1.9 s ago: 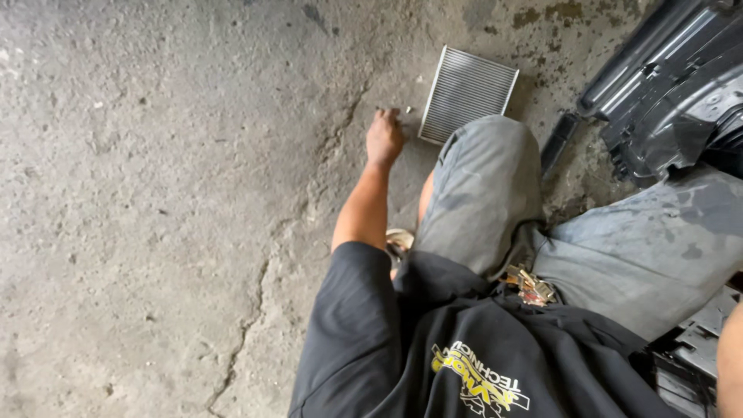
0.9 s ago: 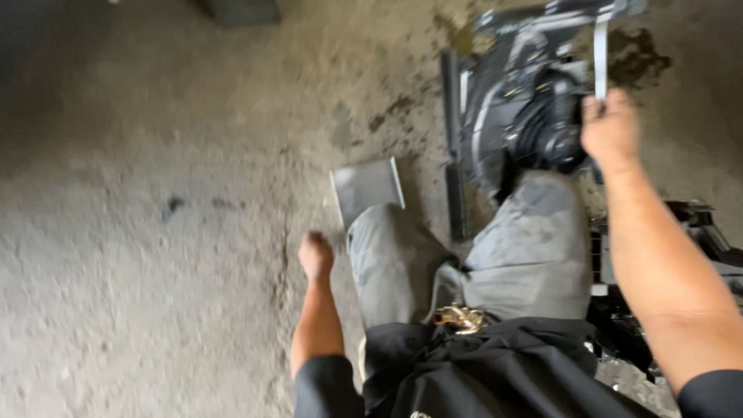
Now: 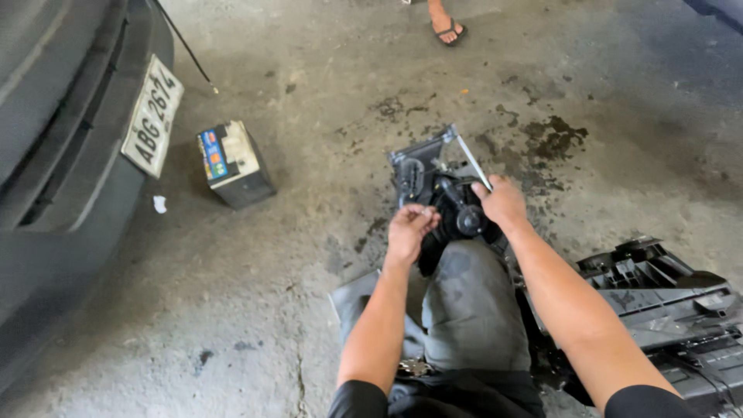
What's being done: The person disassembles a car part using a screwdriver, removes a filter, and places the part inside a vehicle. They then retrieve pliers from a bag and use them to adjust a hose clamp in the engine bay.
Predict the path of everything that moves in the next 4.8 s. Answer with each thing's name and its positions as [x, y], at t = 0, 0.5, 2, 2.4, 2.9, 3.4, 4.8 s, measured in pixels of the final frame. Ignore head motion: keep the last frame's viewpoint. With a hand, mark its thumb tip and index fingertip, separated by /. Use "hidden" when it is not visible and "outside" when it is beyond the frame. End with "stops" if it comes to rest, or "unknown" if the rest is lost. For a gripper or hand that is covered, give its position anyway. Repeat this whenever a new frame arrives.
blue-handled screwdriver: [484, 180] [533, 206] [489, 268] [488, 273] [500, 242] [492, 223] [470, 191]
small silver screw: hidden hidden [429, 210] [426, 213] [432, 181] [430, 171] [420, 171]
left hand: [426, 209]/[422, 207] [441, 214]/[442, 208] [422, 204]/[422, 201] [421, 207]/[421, 204] [425, 204]/[425, 194] [434, 209]/[437, 200] [442, 214]/[445, 212]
right hand: [474, 183]/[487, 181] [518, 226]/[528, 212] [515, 292]/[506, 278] [521, 294]/[518, 278] [526, 279]/[533, 267] [517, 255]/[521, 244] [496, 220]/[493, 204]

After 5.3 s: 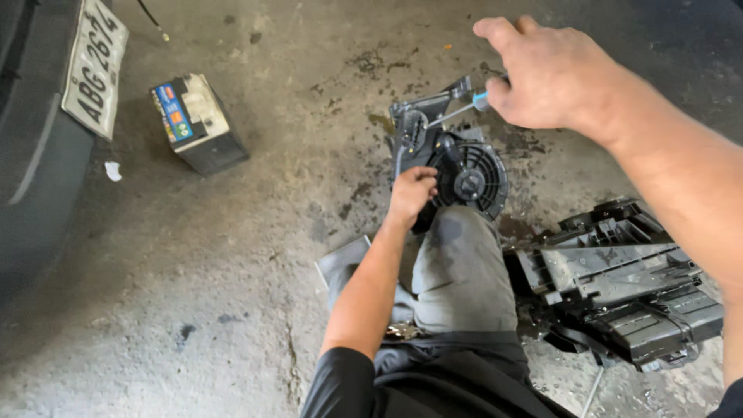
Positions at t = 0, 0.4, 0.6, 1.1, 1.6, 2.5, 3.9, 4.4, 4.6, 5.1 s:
blue-handled screwdriver: [468, 108] [462, 111] [447, 115] [463, 102] [455, 104] [447, 115] [446, 108] [454, 105] [479, 124] [517, 222]
left hand: [433, 177]/[437, 171] [435, 179]/[438, 171] [435, 174]/[436, 169] [441, 177]/[443, 170] [434, 171]/[435, 172] [422, 165]/[431, 173] [420, 166]/[429, 173] [425, 164]/[432, 170] [421, 162]/[426, 158] [425, 156]/[431, 168]
right hand: [492, 91]/[483, 32] [491, 100]/[479, 42] [469, 106]/[455, 52] [490, 91]/[482, 16] [481, 97]/[468, 44] [476, 113]/[462, 57] [464, 109]/[475, 74] [469, 114]/[481, 77] [510, 134]/[523, 106] [565, 253]/[575, 242]

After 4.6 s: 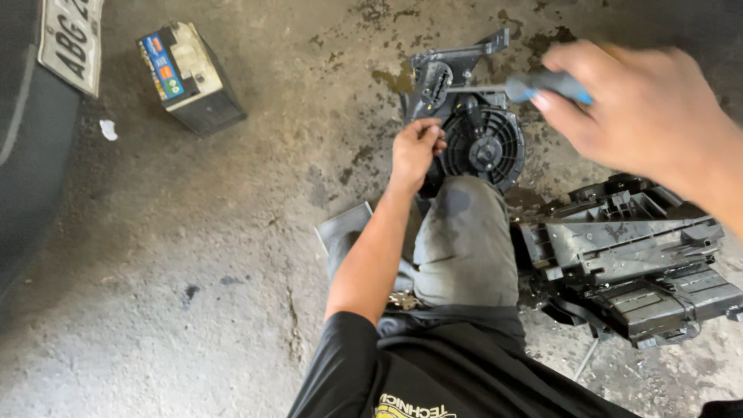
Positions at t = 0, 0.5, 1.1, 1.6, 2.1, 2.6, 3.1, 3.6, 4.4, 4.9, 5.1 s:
blue-handled screwdriver: [513, 88] [537, 197] [527, 189] [523, 174] [518, 151] [514, 139] [482, 73] [493, 72] [497, 60] [484, 62] [476, 69]
small silver screw: hidden [444, 146] [440, 138] [446, 109] [448, 92] [446, 93] [441, 89] stops
left hand: [437, 127]/[441, 123] [441, 121]/[446, 135] [434, 123]/[442, 130] [451, 130]/[460, 132] [460, 134]/[466, 132] [461, 136]/[466, 133] [460, 131]/[465, 130] [460, 134]/[465, 133] [456, 130]/[462, 134] stops
right hand: [547, 102]/[566, 68] [587, 230]/[599, 219] [573, 223]/[583, 207] [555, 220]/[571, 206] [546, 195]/[561, 181] [543, 181]/[552, 161] [505, 70]/[524, 34] [523, 65]/[538, 29] [535, 53]/[545, 23] [508, 53]/[508, 17] [499, 54]/[502, 19]

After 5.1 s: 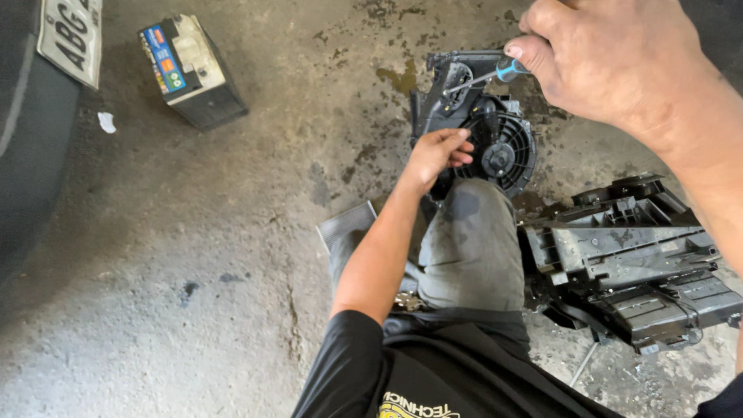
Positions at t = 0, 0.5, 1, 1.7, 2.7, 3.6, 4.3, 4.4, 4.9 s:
blue-handled screwdriver: [493, 74] [497, 70] [487, 75] [733, 150] [601, 189] [598, 198] [587, 210] [587, 201] [584, 177]
black blower fan housing: [474, 124] [474, 124] [474, 124] [471, 123] [426, 136] [336, 176] [330, 161] stops
small silver screw: [446, 93] [444, 93] [445, 91] [434, 114] hidden hidden hidden hidden hidden
left hand: [462, 133]/[468, 140] [462, 133]/[468, 141] [465, 132]/[471, 135] [440, 162]/[432, 152] [376, 166]/[362, 172] [313, 220]/[307, 228] [278, 226]/[280, 230] [298, 254]/[301, 257] [348, 273]/[348, 276]
right hand: [518, 58]/[523, 22] [526, 50]/[525, 7] [514, 77]/[523, 43] [701, 173]/[711, 148] [564, 233]/[577, 234] [565, 247]/[580, 249] [563, 239]/[577, 234] [563, 237]/[579, 235] [573, 238]/[589, 231]

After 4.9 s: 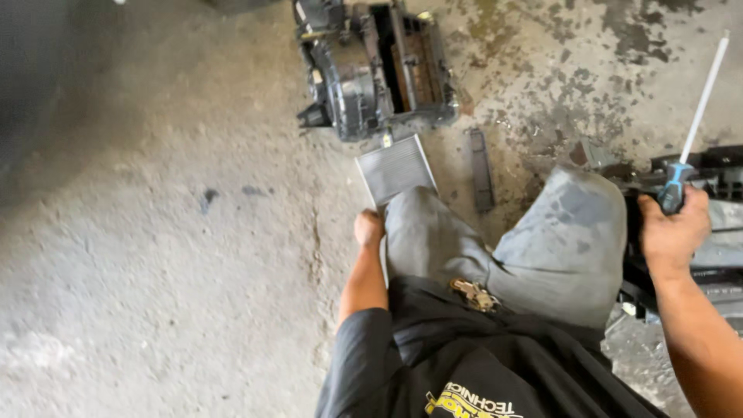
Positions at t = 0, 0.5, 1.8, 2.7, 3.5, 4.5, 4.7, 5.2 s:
blue-handled screwdriver: [691, 137] [679, 184] hidden hidden [678, 152] [671, 132] [667, 137] [659, 140]
pleated cabin air filter: [396, 171] [391, 175] outside [179, 281] [279, 299] [386, 35] [385, 57] [408, 50]
left hand: [378, 207]/[377, 211] [372, 199]/[366, 203] [73, 406]/[52, 373] [222, 312]/[227, 300] [248, 301]/[242, 291] [378, 88]/[341, 62] [388, 102]/[343, 69] [430, 103]/[381, 61]
right hand: [648, 208]/[673, 202] [649, 202]/[661, 193] [645, 180]/[635, 189] [641, 180]/[635, 182] [641, 186]/[656, 181] [628, 197]/[659, 192] [625, 199]/[652, 197] [623, 202]/[653, 199]

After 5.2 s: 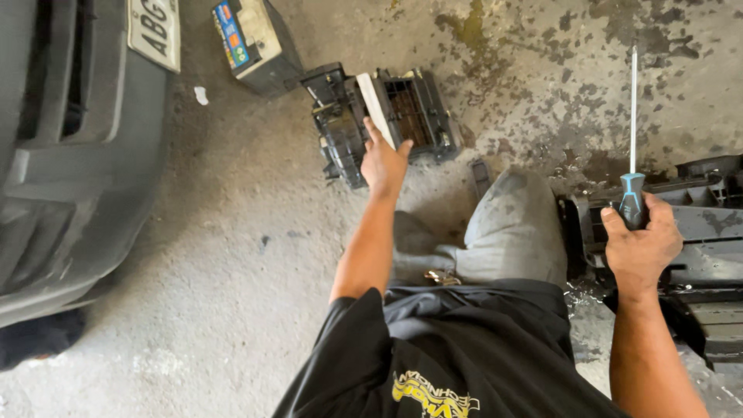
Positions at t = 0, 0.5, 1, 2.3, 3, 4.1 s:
blue-handled screwdriver: [633, 149] [605, 153] [352, 184] [305, 262] [301, 264] [335, 244]
black blower fan housing: [383, 124] [383, 124] [383, 124] [383, 124] [359, 125] [360, 147]
narrow black filter cover: [481, 178] [481, 178] [481, 178] [383, 117] [375, 117] [373, 148]
left hand: [409, 145]/[362, 120] [438, 172]/[423, 154] [373, 180]/[354, 169] [321, 250]/[313, 242] [315, 251]/[310, 246] [350, 243]/[345, 233]
right hand: [607, 213]/[639, 208] [584, 206]/[612, 198] [506, 189]/[513, 180] [395, 137]/[404, 136] [374, 97]/[381, 79] [410, 216]/[415, 183]

